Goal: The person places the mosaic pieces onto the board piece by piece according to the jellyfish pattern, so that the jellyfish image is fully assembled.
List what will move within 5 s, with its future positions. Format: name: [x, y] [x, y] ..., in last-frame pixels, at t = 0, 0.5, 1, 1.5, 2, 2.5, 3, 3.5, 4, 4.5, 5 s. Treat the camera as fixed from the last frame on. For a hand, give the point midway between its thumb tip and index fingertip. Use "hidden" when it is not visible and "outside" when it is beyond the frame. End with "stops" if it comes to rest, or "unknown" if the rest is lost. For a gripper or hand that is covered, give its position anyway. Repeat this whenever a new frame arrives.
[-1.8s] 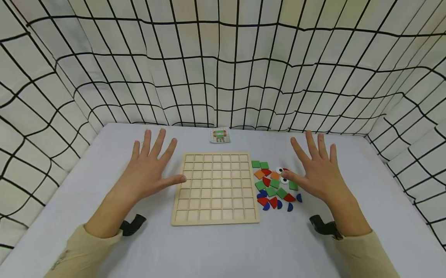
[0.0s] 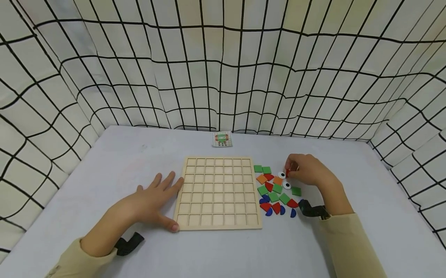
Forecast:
red quarter-circle tile: [288, 173] [266, 156] [240, 163] [237, 169] stops
green square tile: [267, 170] [267, 170] [267, 170] [267, 170] [267, 170] [267, 170] [267, 170] [267, 170] [266, 169] [264, 166] [238, 164]
right hand: [278, 173] [258, 155] [232, 163] [229, 169] [229, 171] [244, 158] [234, 170] [255, 161] [257, 169] [253, 165] [232, 163]

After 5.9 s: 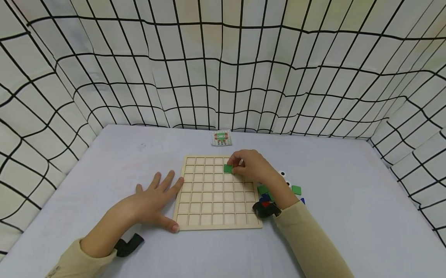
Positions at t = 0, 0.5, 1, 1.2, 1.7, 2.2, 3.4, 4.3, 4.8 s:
green square tile: [258, 168] [258, 168] [258, 168] [258, 168] [258, 168] [258, 168] [258, 166] [247, 162] [221, 166]
right hand: [222, 168] [222, 168] [224, 169] [231, 161] [246, 158] [248, 163] [251, 165] [237, 160] [213, 165]

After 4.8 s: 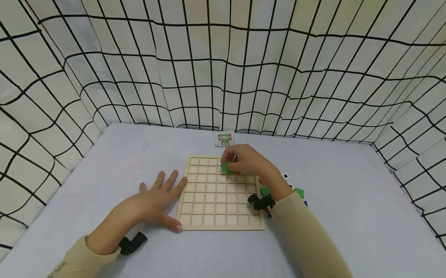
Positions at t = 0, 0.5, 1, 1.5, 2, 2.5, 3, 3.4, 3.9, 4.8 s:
green square tile: [280, 189] [280, 189] [280, 189] [280, 189] [280, 189] [280, 189] [280, 189] [279, 187] [278, 187] [274, 171]
right hand: [217, 165] [212, 166] [210, 169] [213, 169] [231, 159] [266, 171] [271, 186] [269, 187] [270, 188] [263, 171]

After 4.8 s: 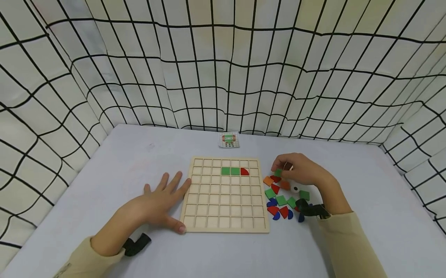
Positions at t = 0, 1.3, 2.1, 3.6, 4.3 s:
green square tile: [279, 172] [222, 162] [214, 169] stops
right hand: [268, 173] [213, 160] [206, 168] [259, 174] [265, 180]

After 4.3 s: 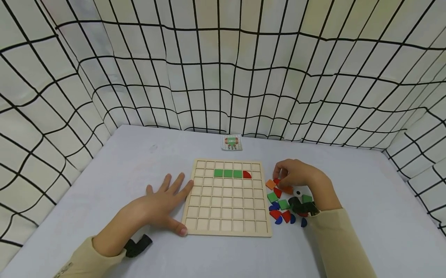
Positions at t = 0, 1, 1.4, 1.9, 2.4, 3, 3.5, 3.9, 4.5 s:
red quarter-circle tile: [277, 181] [267, 172] [262, 168] [243, 168] [219, 169] [207, 172] stops
right hand: [268, 183] [262, 168] [252, 168] [234, 167] [211, 168] [199, 171] [199, 174] [200, 173] [241, 173]

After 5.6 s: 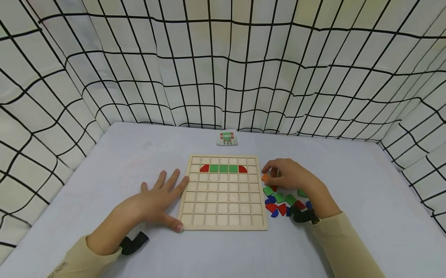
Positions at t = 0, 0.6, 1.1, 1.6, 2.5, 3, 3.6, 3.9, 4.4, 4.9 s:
orange square tile: [266, 178] [266, 178] [262, 176] [253, 173] [244, 175] stops
right hand: [255, 178] [255, 178] [252, 175] [247, 173] [236, 177] [235, 182] [257, 169] [264, 175] [263, 187] [261, 183]

